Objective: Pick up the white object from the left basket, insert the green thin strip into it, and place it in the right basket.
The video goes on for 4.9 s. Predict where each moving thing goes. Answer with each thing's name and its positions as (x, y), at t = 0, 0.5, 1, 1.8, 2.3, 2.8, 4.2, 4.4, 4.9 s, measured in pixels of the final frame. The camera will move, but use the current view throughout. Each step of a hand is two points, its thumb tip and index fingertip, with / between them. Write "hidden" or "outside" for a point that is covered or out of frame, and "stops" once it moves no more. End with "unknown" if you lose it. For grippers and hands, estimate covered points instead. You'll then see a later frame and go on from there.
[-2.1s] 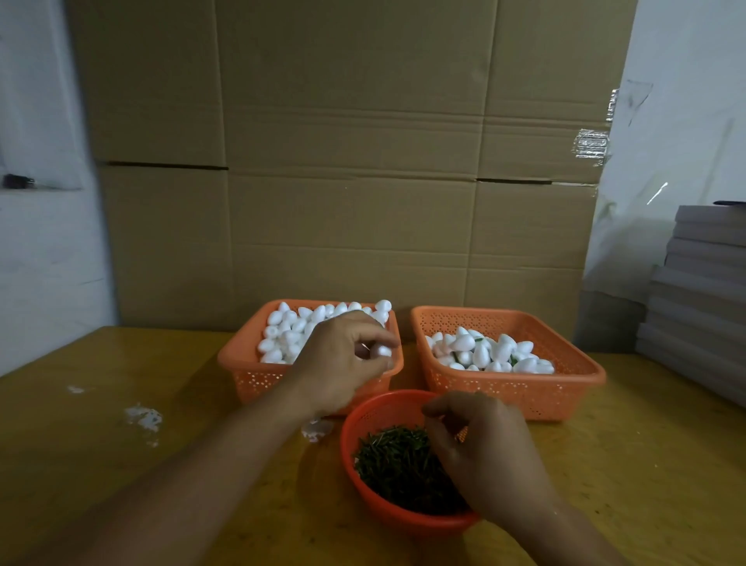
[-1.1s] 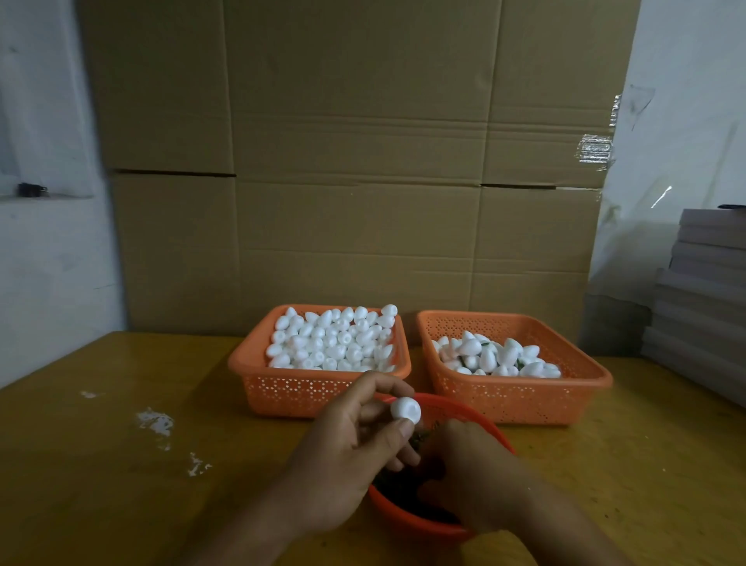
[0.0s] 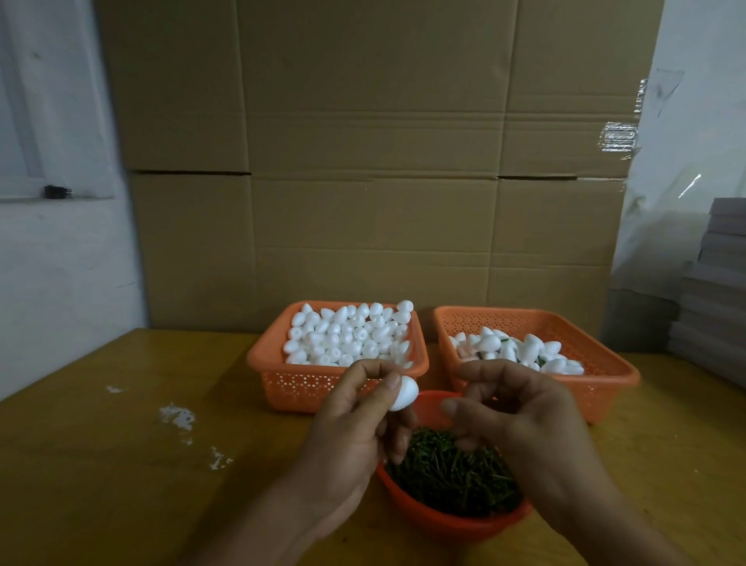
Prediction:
white foam bud: (403, 392) (407, 384) (414, 393) (415, 388) (414, 387) (409, 396) (513, 340) stops
thin green stem: hidden (440, 391) (426, 399) hidden hidden hidden hidden hidden hidden
left hand: (406, 384)/(412, 383) (401, 382)/(421, 390) (407, 387)/(426, 399) (426, 391)/(434, 412) (432, 395)/(441, 406) (430, 400)/(420, 423) (434, 411)/(431, 428) (429, 411)/(424, 433) (366, 334)/(365, 345)
right hand: (449, 416)/(451, 376) (452, 410)/(455, 374) (433, 411)/(444, 381) (421, 415)/(432, 384) (421, 423)/(431, 386) (411, 422)/(413, 392) (522, 339)/(526, 356) (534, 337)/(527, 355) (483, 417)/(452, 382)

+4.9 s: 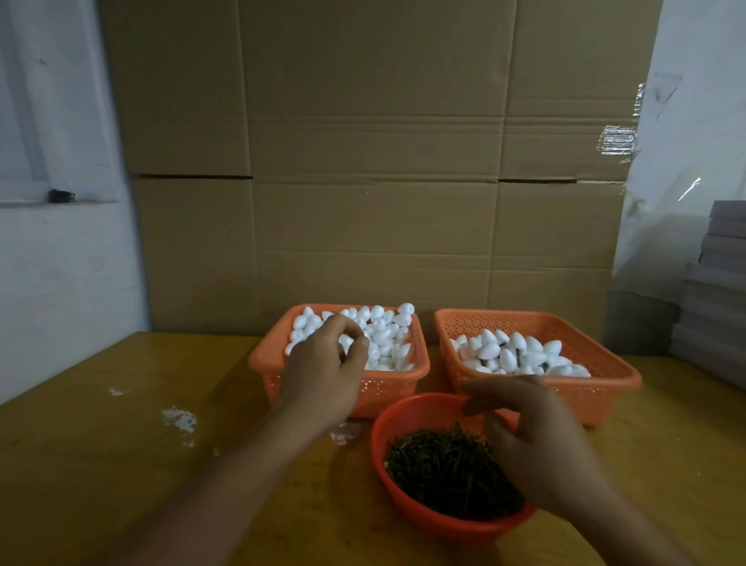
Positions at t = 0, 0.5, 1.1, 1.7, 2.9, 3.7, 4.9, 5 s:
white foam bud: hidden hidden hidden hidden (431, 421) (413, 406) (404, 414) (404, 414)
left hand: (367, 337)/(366, 347) (404, 347)/(394, 340) (395, 364)/(395, 358) (377, 353)/(390, 340) (435, 440)/(447, 404) (410, 394)/(419, 398) (394, 382)/(412, 411) (396, 384)/(413, 413)
right hand: (484, 419)/(452, 384) (454, 429)/(444, 383) (451, 427)/(443, 380) (449, 428)/(443, 384) (437, 475)/(450, 457) (448, 414)/(442, 373) (452, 405)/(451, 371) (446, 409)/(448, 382)

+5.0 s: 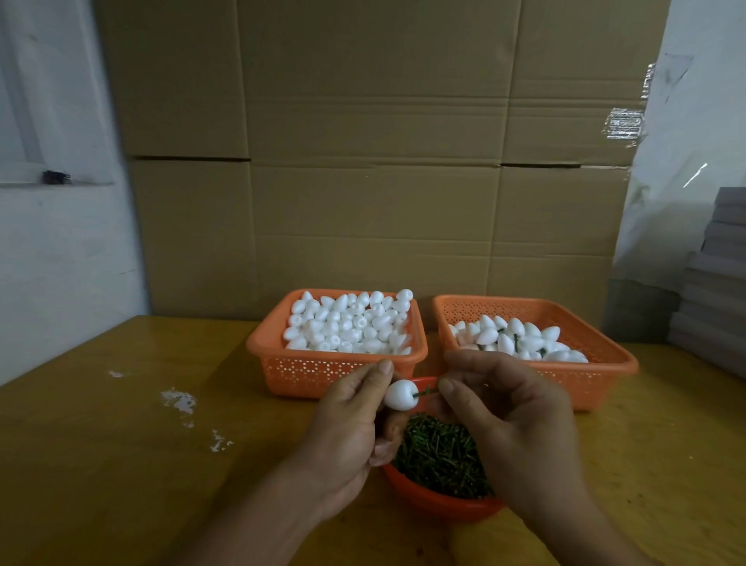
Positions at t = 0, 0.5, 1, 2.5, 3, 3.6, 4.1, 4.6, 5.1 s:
white foam bud: (401, 396) (400, 396) (409, 380) (408, 382) (419, 371) (453, 341) (531, 310) (535, 326) (550, 333)
thin green stem: (424, 392) (416, 399) (421, 397) hidden hidden (459, 361) (538, 321) hidden hidden
left hand: (393, 366)/(410, 394) (390, 359)/(411, 393) (408, 384)/(424, 385) (424, 377)/(425, 383) (428, 388)/(433, 362) (438, 406)/(438, 365) (445, 421)/(451, 408) (444, 421)/(452, 414) (447, 424)/(452, 416)
right hand: (442, 391)/(444, 364) (421, 412)/(419, 388) (421, 409)/(417, 405) (414, 414)/(413, 418) (420, 403)/(417, 407) (456, 367)/(450, 376) (536, 319)/(529, 330) (549, 330)/(548, 356) (564, 337)/(552, 356)

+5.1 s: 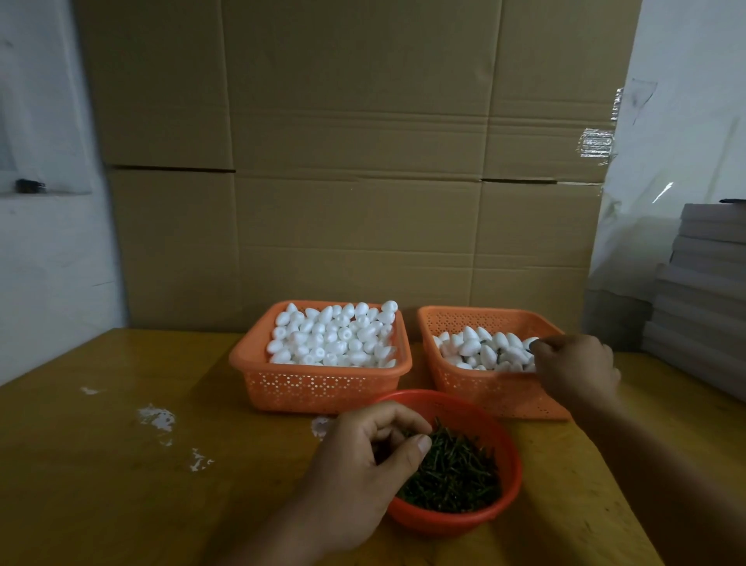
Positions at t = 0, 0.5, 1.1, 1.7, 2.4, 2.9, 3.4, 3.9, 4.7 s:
white foam bud: hidden hidden hidden hidden (388, 319) (404, 395) (421, 421) (416, 402) (385, 385)
left hand: (430, 438)/(435, 430) (388, 370)/(374, 408) (366, 341)/(369, 330) (368, 348)/(376, 329) (387, 324)/(387, 315) (409, 396)/(430, 388) (423, 434)/(440, 413) (431, 411)/(434, 391) (385, 368)/(405, 380)
right hand: (543, 348)/(532, 367) (445, 402)/(443, 407) (447, 408)/(441, 412) (438, 413)/(432, 410) (438, 418)/(430, 412) (437, 428)/(423, 414) (420, 458)/(421, 434) (426, 448)/(432, 454) (426, 400)/(422, 404)

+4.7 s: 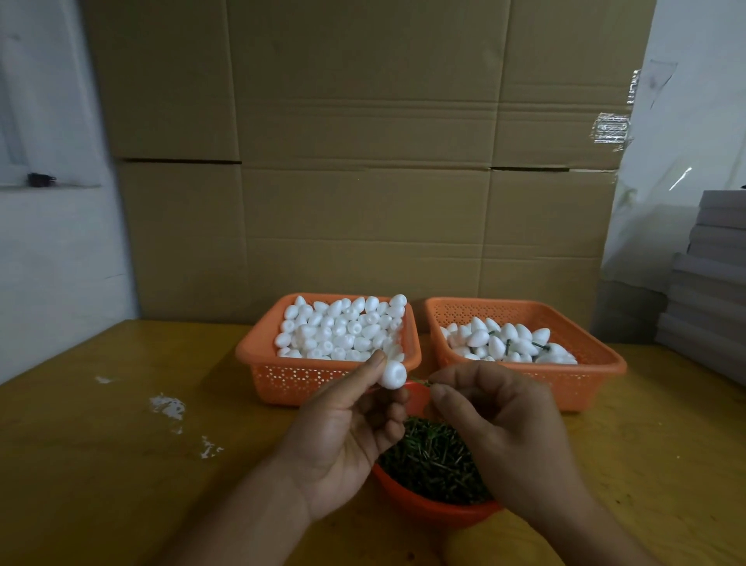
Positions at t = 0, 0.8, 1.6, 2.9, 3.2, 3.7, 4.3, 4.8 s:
white foam bud: (392, 375) (401, 385) (412, 372) (500, 311) (505, 319) hidden hidden hidden
thin green stem: (421, 382) (416, 390) hidden (506, 326) hidden hidden hidden hidden
left hand: (391, 358)/(411, 370) (402, 365)/(419, 390) (420, 378)/(426, 388) (426, 392)/(433, 368) (429, 394)/(435, 385) (433, 399)/(438, 403) (435, 405)/(438, 417) (367, 333)/(373, 337)
right hand: (433, 389)/(429, 394) (423, 411)/(422, 401) (413, 403)/(407, 417) (499, 326)/(497, 331) (512, 324)/(510, 346) (511, 325)/(521, 347) (507, 342)/(487, 341) (460, 401)/(444, 385)

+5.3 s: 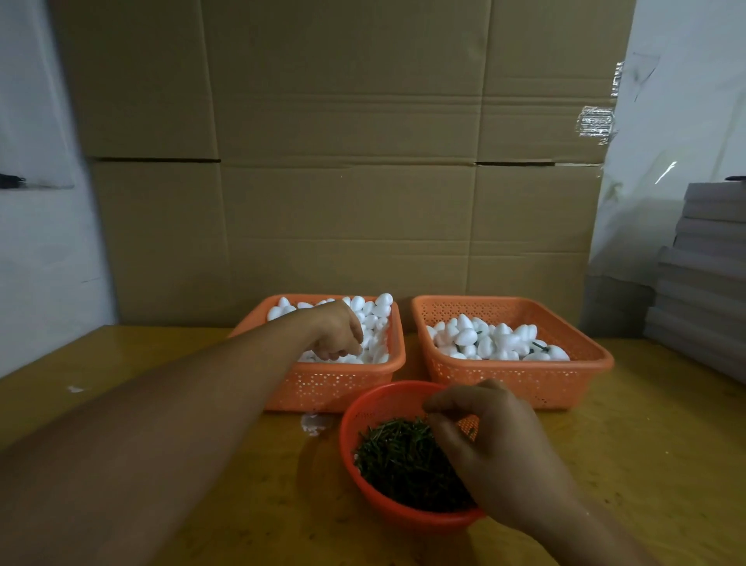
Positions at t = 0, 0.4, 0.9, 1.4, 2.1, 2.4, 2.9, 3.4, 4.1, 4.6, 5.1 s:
white foam bud: hidden hidden (370, 331) (384, 321) (409, 413) (415, 416) (385, 391) (375, 388) (380, 395) (386, 400) (394, 381)
thin green stem: hidden hidden hidden hidden hidden hidden hidden (410, 387) (397, 396) (402, 399) (407, 398)
left hand: (360, 348)/(362, 342) (360, 368)/(363, 339) (370, 335)/(373, 326) (381, 326)/(389, 305) (406, 421)/(429, 400) (420, 439)/(431, 397) (387, 383)/(400, 366) (376, 366)/(390, 390) (379, 369)/(390, 399) (390, 378)/(393, 401) (390, 391)/(406, 384)
right hand: (429, 414)/(415, 400) (427, 416)/(413, 406) (428, 420)/(414, 405) (425, 425)/(412, 407) (421, 455)/(426, 455) (413, 462)/(410, 441) (417, 424)/(399, 431) (425, 397)/(425, 390) (405, 411)/(400, 404) (408, 420)/(402, 409) (405, 407)/(401, 404)

